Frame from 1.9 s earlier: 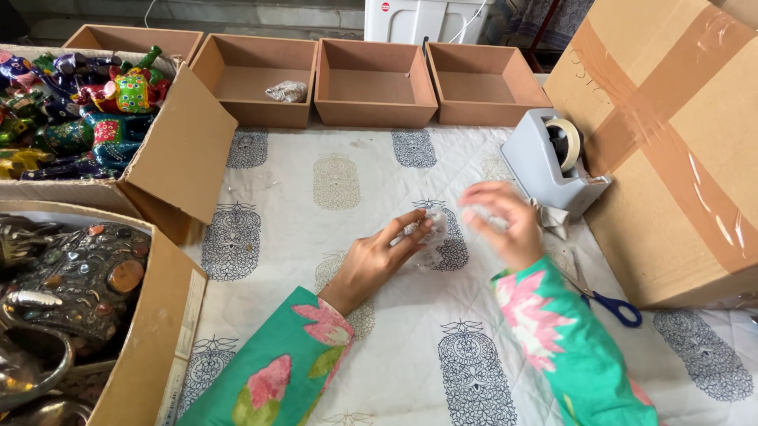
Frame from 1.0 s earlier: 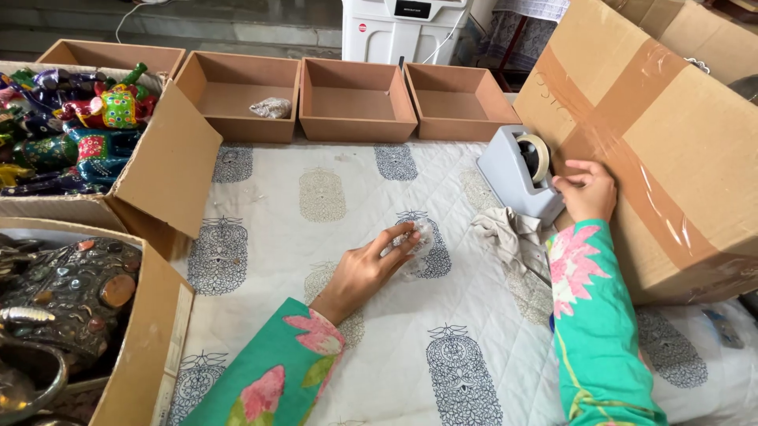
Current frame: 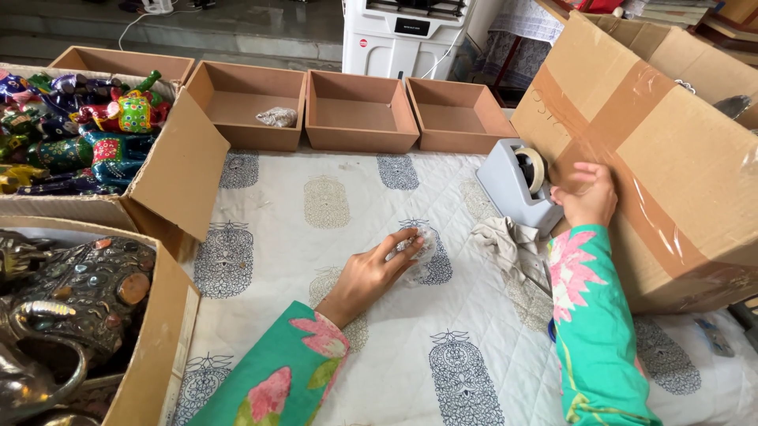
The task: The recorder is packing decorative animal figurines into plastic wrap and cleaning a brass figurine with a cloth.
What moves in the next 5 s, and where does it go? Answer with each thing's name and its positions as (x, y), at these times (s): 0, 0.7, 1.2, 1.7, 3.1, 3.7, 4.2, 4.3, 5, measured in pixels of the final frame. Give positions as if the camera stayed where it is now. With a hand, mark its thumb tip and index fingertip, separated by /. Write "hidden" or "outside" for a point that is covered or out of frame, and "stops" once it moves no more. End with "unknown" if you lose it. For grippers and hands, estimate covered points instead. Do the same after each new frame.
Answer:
strip of clear tape: hidden (566, 200) (566, 203) (566, 203) (435, 237) (442, 236) (438, 238) (438, 238) hidden
right hand: (555, 192)/(578, 168) (566, 200)/(587, 191) (569, 210)/(587, 200) (568, 211)/(585, 201) (435, 245)/(448, 234) (441, 242)/(457, 233) (433, 245)/(452, 233) (432, 245)/(451, 233) (446, 232)/(441, 230)

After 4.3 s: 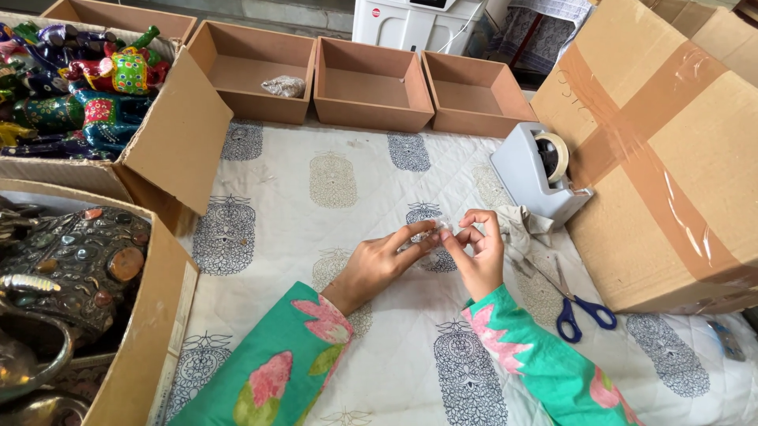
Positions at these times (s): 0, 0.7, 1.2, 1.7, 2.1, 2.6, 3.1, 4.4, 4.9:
plastic-wrapped figurine: (434, 237) (433, 236) (434, 228) (445, 233) (439, 221) (441, 238) (440, 238) (433, 238) (430, 235)
left hand: (412, 253)/(440, 238) (424, 249)/(430, 232) (429, 250)/(414, 212) (434, 259)/(431, 212) (430, 246)/(404, 204) (429, 243)/(431, 225) (439, 248)/(441, 228) (433, 245)/(427, 216) (432, 237)/(425, 227)
right hand: (444, 236)/(465, 224) (458, 222)/(451, 219) (435, 244)/(452, 210) (437, 254)/(463, 199) (459, 226)/(462, 212) (453, 239)/(456, 229) (450, 245)/(447, 241) (446, 244)/(447, 243) (442, 243)/(440, 237)

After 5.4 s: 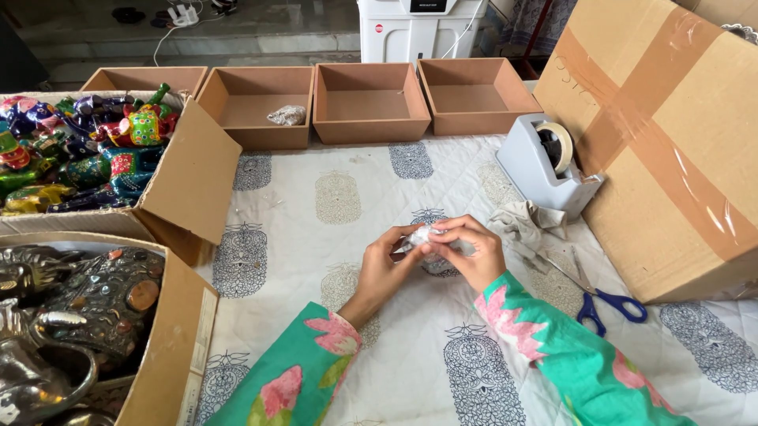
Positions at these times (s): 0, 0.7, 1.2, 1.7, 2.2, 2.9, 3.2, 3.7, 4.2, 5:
strip of clear tape: hidden hidden hidden hidden hidden hidden (578, 160) (584, 184) (592, 190) (430, 234)
left hand: (426, 248)/(422, 227) (424, 246)/(420, 229) (419, 242)/(412, 225) (411, 241)/(401, 220) (413, 245)/(408, 221) (408, 244)/(404, 220) (411, 246)/(406, 222) (409, 248)/(405, 225) (412, 248)/(408, 224) (409, 237)/(402, 219)
right hand: (433, 245)/(433, 237) (433, 244)/(433, 234) (428, 251)/(430, 229) (434, 262)/(426, 233) (574, 159)/(579, 157) (573, 162)/(584, 164) (587, 164)/(590, 153) (598, 181)/(620, 175) (590, 201)/(609, 197) (430, 238)/(442, 234)

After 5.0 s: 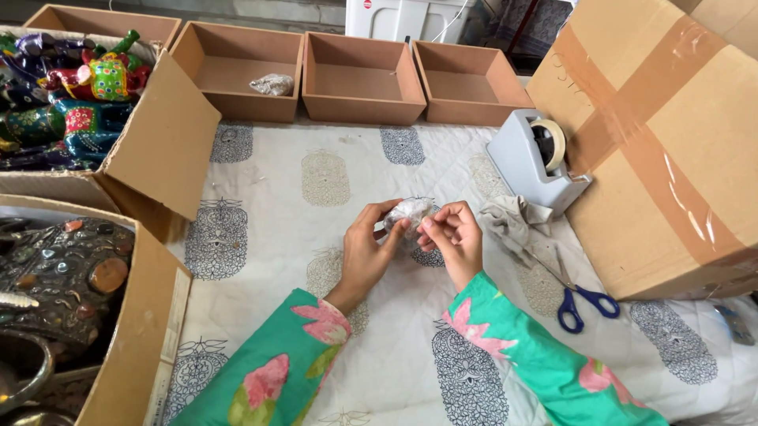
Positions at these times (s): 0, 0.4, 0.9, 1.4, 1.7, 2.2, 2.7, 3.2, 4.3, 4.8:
plastic-wrapped figurine: (410, 217) (412, 216) (413, 213) (412, 211) (404, 213) (419, 214) (423, 198) (404, 206) (402, 203) (390, 200)
left hand: (408, 219)/(400, 201) (410, 221)/(405, 201) (409, 223)/(407, 200) (407, 220)/(404, 197) (400, 215)/(390, 198) (417, 242)/(435, 218) (424, 225)/(401, 186) (414, 218)/(385, 183) (410, 216)/(372, 183) (402, 208)/(367, 176)
right hand: (427, 222)/(438, 219) (423, 221)/(435, 219) (419, 222)/(433, 222) (419, 220)/(436, 225) (413, 218)/(444, 234) (446, 203)/(428, 223) (428, 221)/(425, 216) (420, 230)/(419, 219) (427, 222)/(431, 227) (448, 204)/(448, 199)

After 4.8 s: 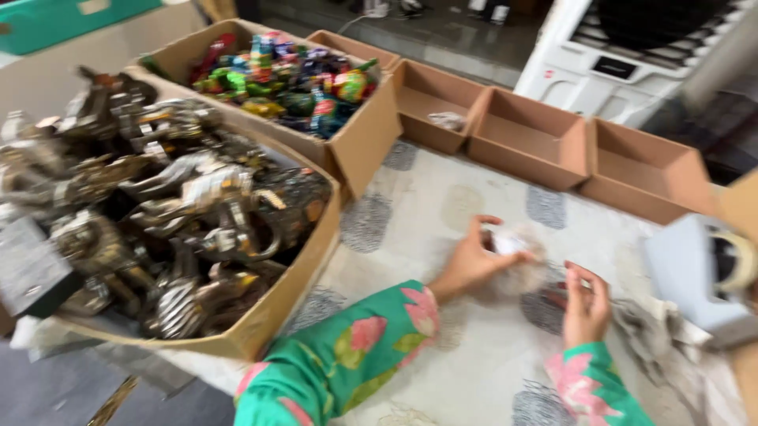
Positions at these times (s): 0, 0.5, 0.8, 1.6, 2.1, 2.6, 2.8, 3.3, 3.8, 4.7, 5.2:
plastic-wrapped figurine: (514, 248) (440, 117) (440, 125) stops
off-white cleaning cloth: (651, 337) (651, 337) (651, 337) (651, 337) (616, 293) (561, 308) (563, 303) (564, 302) (566, 303) (568, 304) (588, 295)
brass animal figurine: hidden hidden hidden hidden hidden (152, 152) (152, 152) (166, 152) (123, 107) (591, 254) (534, 281)
left hand: (524, 258)/(498, 221) (444, 117)/(420, 122) (441, 141)/(411, 130) (479, 199)/(458, 156) (537, 348)/(532, 288) unknown
right hand: (571, 274)/(572, 270) (535, 284)/(543, 273) (536, 280)/(542, 269) (536, 277)/(542, 264) (630, 302)/(640, 283) (567, 316)/(567, 299) (572, 316)/(569, 298) (575, 317)/(572, 298) (576, 317)/(574, 299) (582, 312)/(579, 298) (598, 309)/(593, 290)

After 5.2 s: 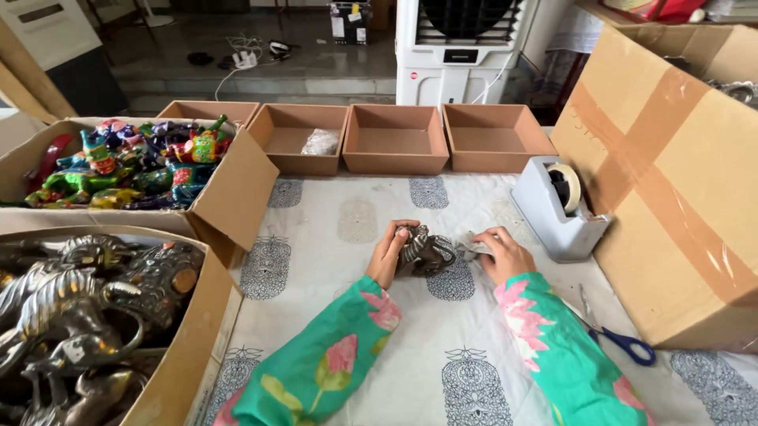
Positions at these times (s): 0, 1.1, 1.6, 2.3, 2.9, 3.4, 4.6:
off-white cleaning cloth: (476, 245) (429, 243) (436, 255) (438, 251) (442, 254) (444, 239) (426, 256)
left hand: (406, 230)/(419, 226) (436, 274)/(436, 240) (434, 273)/(435, 241) (426, 245)/(431, 239) (427, 237)/(435, 239) (423, 235)/(430, 233) (423, 238)/(430, 243)
right hand: (486, 254)/(477, 239) (444, 256)/(437, 251) (445, 261)/(437, 258) (456, 249)/(447, 239) (459, 258)/(450, 242) (468, 247)/(458, 236) (455, 259)/(443, 252)

